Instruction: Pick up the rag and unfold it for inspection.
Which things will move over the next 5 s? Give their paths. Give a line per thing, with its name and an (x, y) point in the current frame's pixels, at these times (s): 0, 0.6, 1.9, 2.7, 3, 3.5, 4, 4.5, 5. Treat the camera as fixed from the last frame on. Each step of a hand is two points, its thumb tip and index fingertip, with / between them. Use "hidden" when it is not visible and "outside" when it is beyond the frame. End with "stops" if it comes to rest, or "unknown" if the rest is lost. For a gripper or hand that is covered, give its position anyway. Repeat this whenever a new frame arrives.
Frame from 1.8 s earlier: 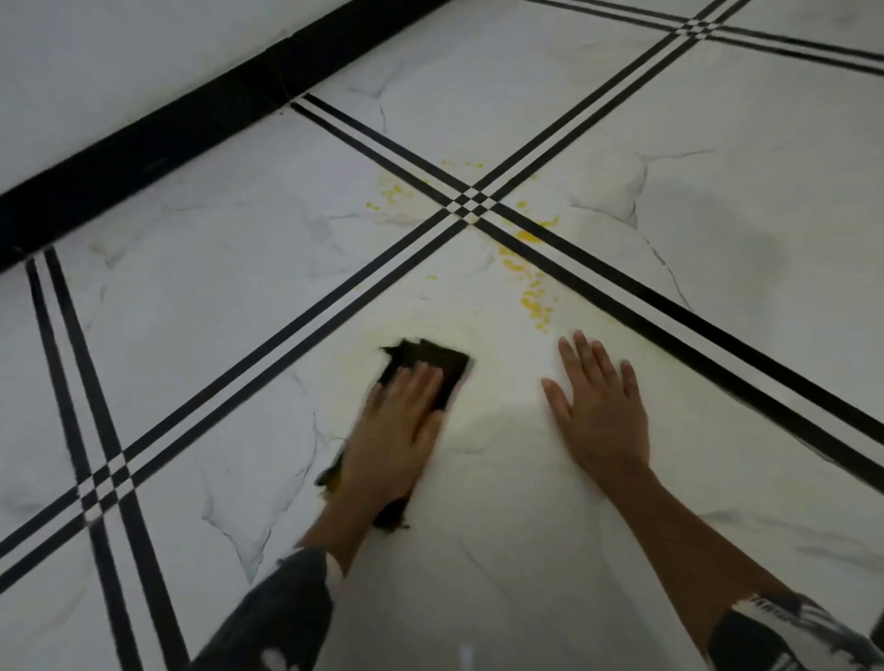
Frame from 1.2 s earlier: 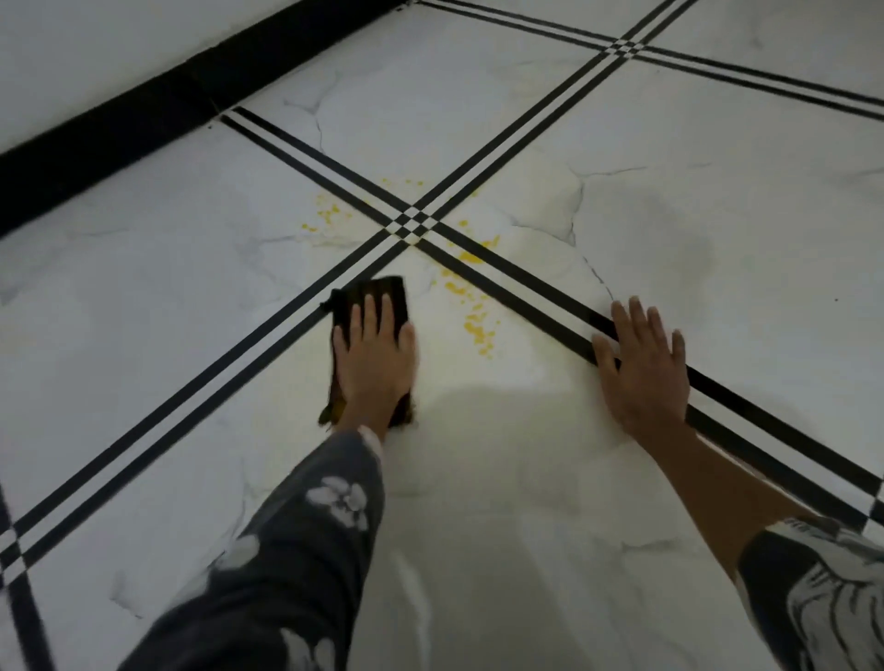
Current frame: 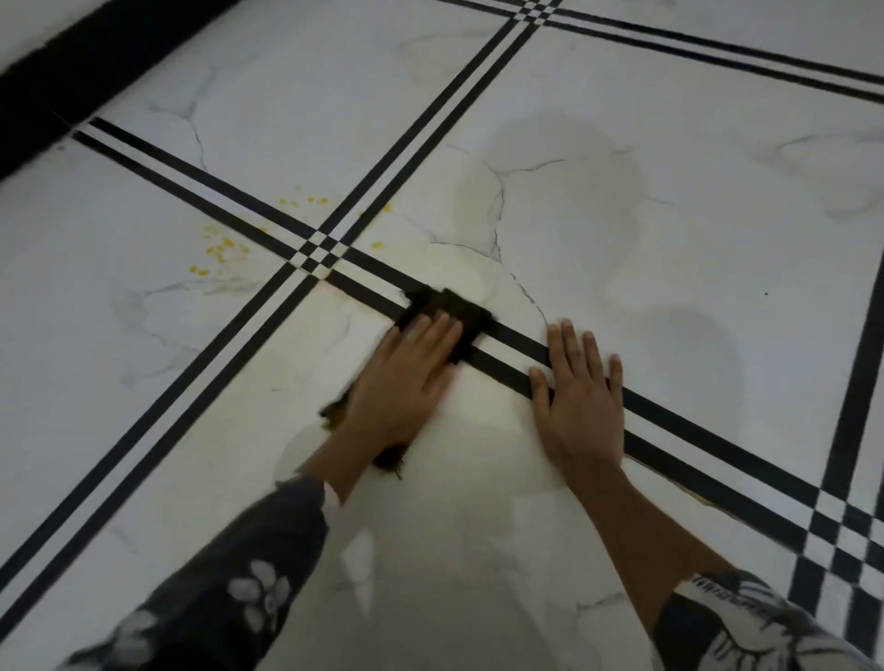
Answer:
dark brown plaid rag: (410, 374) (443, 488) (532, 609) (457, 539) (313, 452) (267, 361) (286, 320) (346, 274) (366, 247)
left hand: (450, 366)/(449, 318) (396, 410)/(379, 368) (355, 419)/(324, 380) (533, 551)/(531, 466) (357, 427)/(345, 367) (306, 350)/(322, 308) (317, 277)/(308, 253) (381, 228)/(357, 204) (404, 203)/(386, 187)
right hand: (538, 369)/(557, 322) (504, 401)/(531, 355) (473, 596)/(506, 501) (604, 455)/(607, 410) (394, 389)/(412, 333) (375, 330)/(393, 283) (373, 316)/(395, 274) (452, 218)/(460, 185) (459, 215)/(466, 184)

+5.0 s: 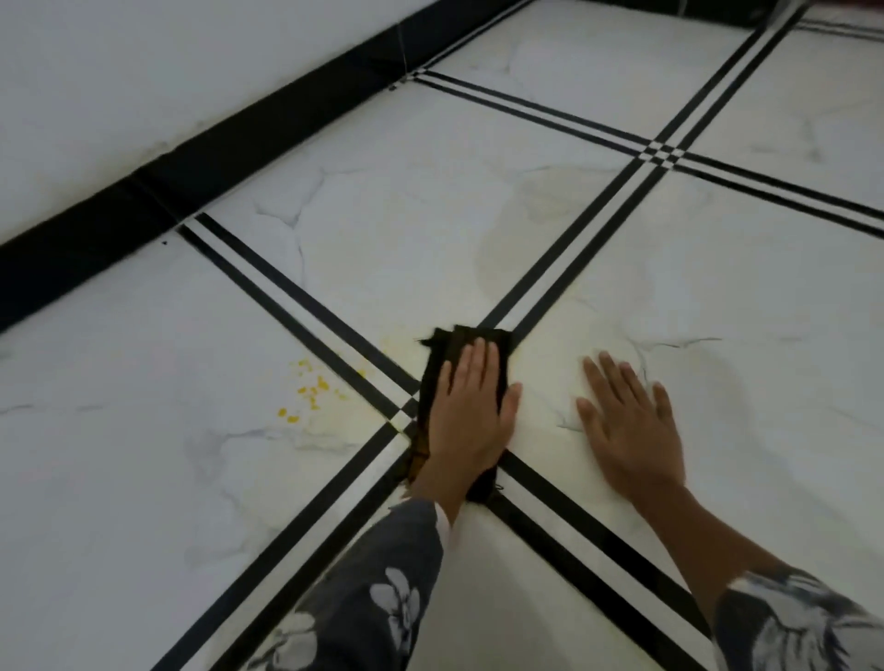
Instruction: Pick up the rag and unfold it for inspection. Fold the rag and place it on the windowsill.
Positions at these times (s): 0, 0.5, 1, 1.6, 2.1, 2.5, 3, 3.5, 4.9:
dark brown plaid rag: (463, 408) (404, 430) (392, 361) (305, 404) (284, 414) (332, 388) (536, 439) (404, 585) hidden
left hand: (522, 380)/(494, 341) (248, 406)/(210, 381) (245, 409)/(210, 385) (195, 428)/(156, 404) (194, 430)/(155, 405) (196, 428)/(156, 406) (195, 429)/(155, 410) (316, 385)/(316, 359) unknown
right hand: (587, 401)/(590, 354) (368, 411)/(400, 377) (360, 345)/(379, 308) (268, 396)/(281, 353) (248, 405)/(258, 363) (297, 384)/(302, 345) (510, 422)/(540, 385) (383, 583)/(385, 534) unknown

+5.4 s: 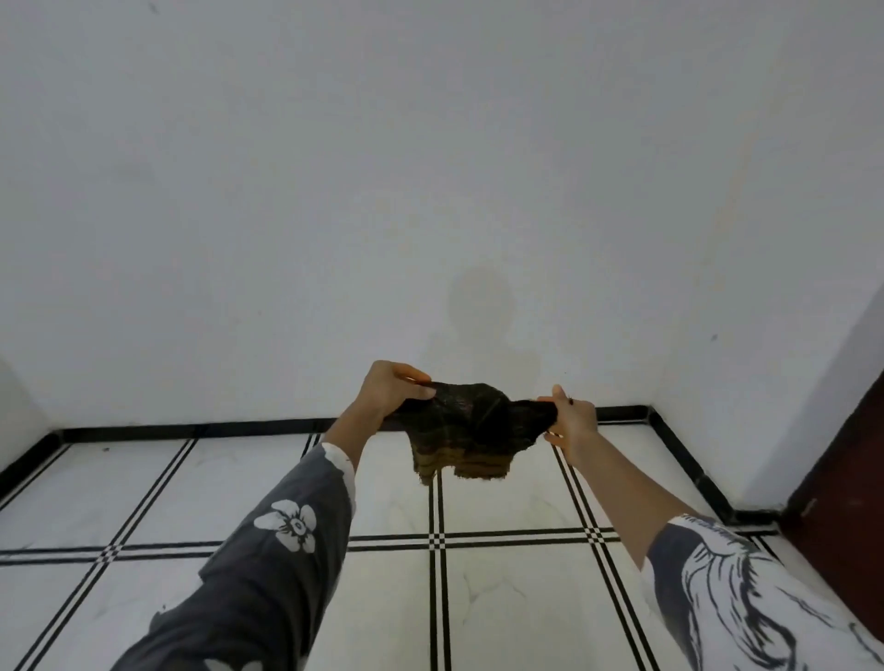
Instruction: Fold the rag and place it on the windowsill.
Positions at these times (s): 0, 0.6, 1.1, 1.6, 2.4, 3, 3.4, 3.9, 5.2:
dark brown plaid rag: (472, 426) (509, 565) (467, 600) (484, 544) (496, 511) (492, 538) (489, 514) (492, 517) (511, 496)
left hand: (435, 394)/(431, 384) (517, 530)/(500, 519) (473, 531)/(447, 536) (461, 416)/(468, 424) (448, 424)/(442, 387) (462, 472)/(442, 415) (449, 458)/(428, 428) (434, 429)/(425, 427) (435, 440)/(436, 434)
right hand: (553, 389)/(536, 404) (521, 418)/(500, 447) (504, 403)/(488, 432) (537, 409)/(526, 446) (570, 426)/(491, 460) (542, 471)/(536, 442) (554, 474)/(558, 447) (563, 458)/(559, 442) (592, 440)/(590, 442)

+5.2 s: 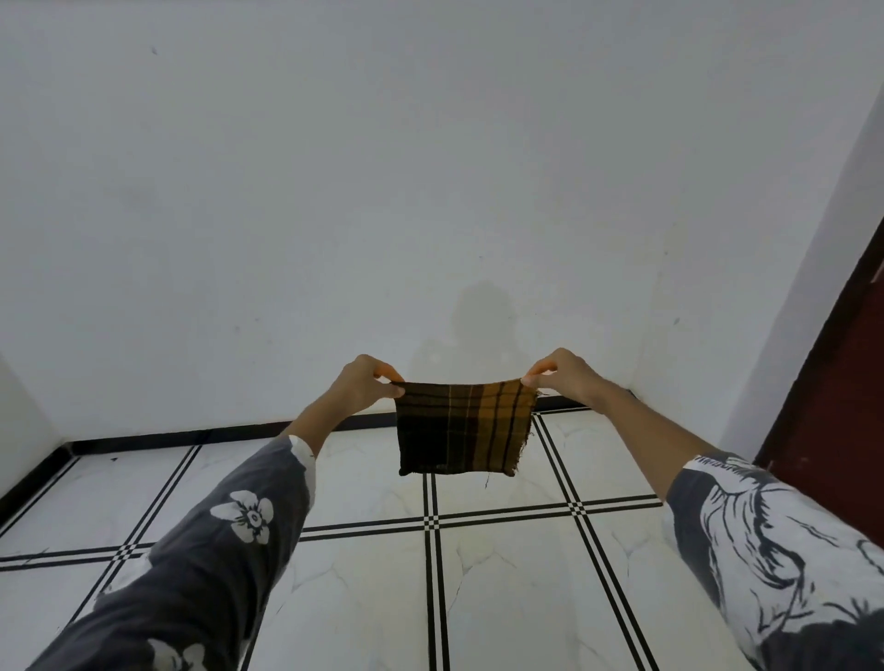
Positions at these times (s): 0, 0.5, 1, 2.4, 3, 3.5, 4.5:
dark brown plaid rag: (461, 427) (456, 502) (450, 463) (429, 431) (549, 525) hidden hidden
left hand: (401, 387)/(403, 385) (400, 432)/(433, 466) (406, 437)/(396, 440) (382, 383)/(391, 404) (577, 529)/(556, 504) unknown
right hand: (521, 381)/(522, 384) (497, 446)/(479, 481) (498, 437)/(495, 438) (486, 399)/(481, 405) (672, 559)/(692, 542) unknown

